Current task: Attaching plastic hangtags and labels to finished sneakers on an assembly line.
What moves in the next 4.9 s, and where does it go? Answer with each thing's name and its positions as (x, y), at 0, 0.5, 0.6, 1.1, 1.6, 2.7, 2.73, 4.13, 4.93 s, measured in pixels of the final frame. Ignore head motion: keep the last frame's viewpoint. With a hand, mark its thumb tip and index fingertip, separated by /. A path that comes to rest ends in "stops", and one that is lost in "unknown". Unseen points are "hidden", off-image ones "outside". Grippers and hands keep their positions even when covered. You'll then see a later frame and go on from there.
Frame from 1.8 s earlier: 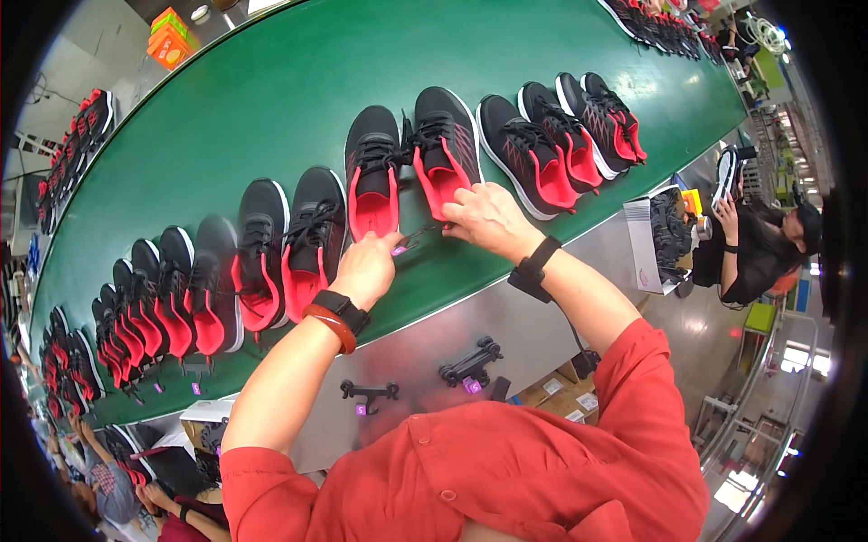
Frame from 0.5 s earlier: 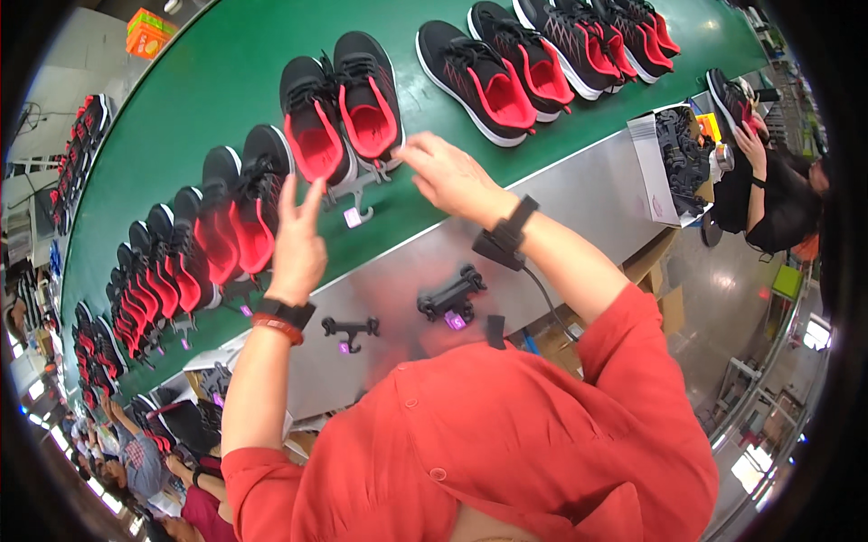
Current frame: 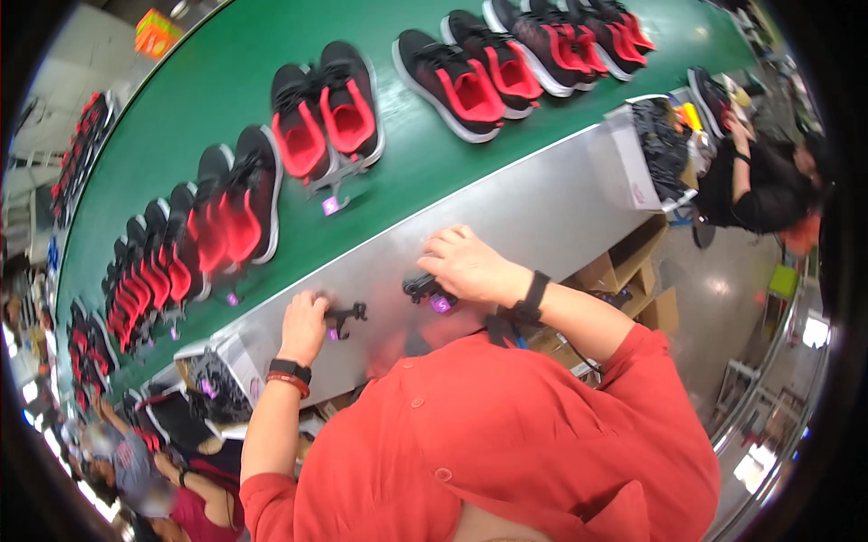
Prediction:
black and red sneaker: (448, 85) (448, 85) (448, 85) (448, 85) (448, 85) (430, 99) (430, 98) (403, 99) (372, 106)
black and red sneaker: (491, 64) (491, 64) (491, 64) (491, 64) (491, 64) (491, 64) (491, 64) (450, 62) (418, 86)
black plastic hangtag with purple label: (343, 317) (345, 312) (347, 311) (374, 270) hidden (472, 180) (474, 178) (452, 140) (446, 138)
black plastic hangtag with purple label: hidden hidden hidden hidden (522, 209) hidden hidden (557, 182) (557, 182)
stack of black plastic hangtags: (430, 289) (430, 284) (435, 285) (516, 233) stops
left hand: (320, 321)/(323, 307) (329, 323)/(326, 312) (335, 325)/(327, 313) (374, 285)/(365, 277) (478, 184)/(475, 166) (447, 157)/(453, 140) (448, 157)/(455, 137) (434, 159)/(439, 140) (408, 159)/(426, 117)
right hand: (442, 276)/(429, 266) (433, 278)/(427, 272) (437, 269)/(429, 263) (490, 210)/(480, 198) (536, 211)/(538, 205) (477, 177)/(488, 199) (478, 174)/(492, 196) (470, 124)/(472, 114) (538, 155)/(536, 142)

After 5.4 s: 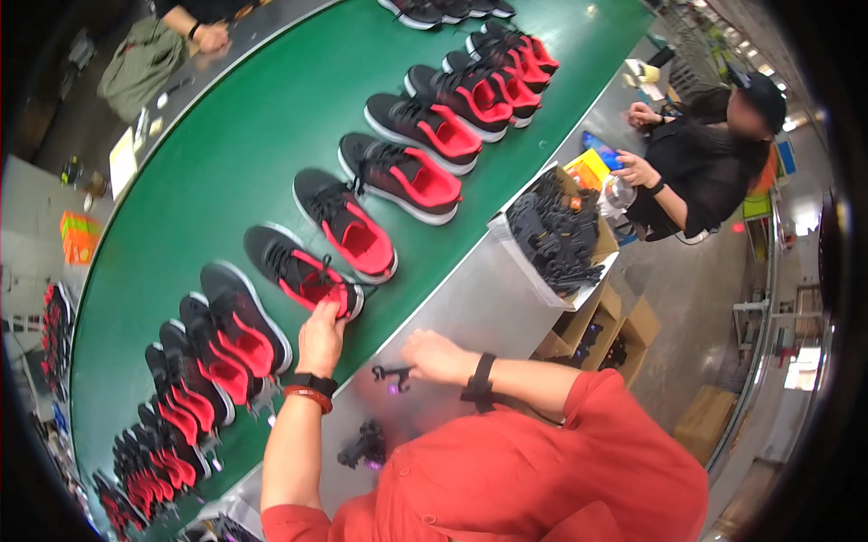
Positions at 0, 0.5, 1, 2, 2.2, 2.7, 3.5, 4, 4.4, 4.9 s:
black and red sneaker: (301, 274) (289, 282) (296, 279) (282, 294) (282, 296) (272, 306) (262, 314) (253, 312) (249, 306) (248, 303)
black and red sneaker: (346, 225) (346, 225) (346, 225) (315, 253) (318, 251) (308, 260) (302, 269) (283, 278) stops
black and red sneaker: (400, 178) (400, 178) (400, 178) (400, 178) (400, 178) (400, 178) (400, 178) (400, 178) (400, 178) (359, 206)
black and red sneaker: (423, 131) (423, 131) (423, 131) (423, 131) (423, 131) (423, 131) (423, 131) (423, 131) (423, 131) (374, 164)
pair of black and red sneakers: (473, 96) (473, 96) (473, 96) (473, 96) (473, 96) (473, 96) (473, 96) (473, 96) (443, 115) (424, 130)
black plastic hangtag with purple label: (393, 375) (356, 329) (359, 351) (341, 332) (341, 336) (331, 342) (322, 364) (317, 360) hidden hidden
left hand: (342, 319)/(338, 304) (337, 330)/(333, 320) (333, 341)/(333, 314) (327, 354)/(334, 333) (329, 356)/(336, 336) (314, 370)/(321, 350) (312, 374)/(314, 353) (294, 382)/(293, 354) (339, 339)/(323, 309) (322, 333)/(317, 309)
right hand: (411, 367)/(413, 359) (377, 341)/(365, 317) (366, 341)/(355, 340) (362, 314)/(360, 305) (359, 313)/(361, 308) (351, 320)/(348, 312) (340, 327)/(338, 322) (359, 260)/(339, 249) (478, 129)/(493, 96) (448, 163)/(429, 132)

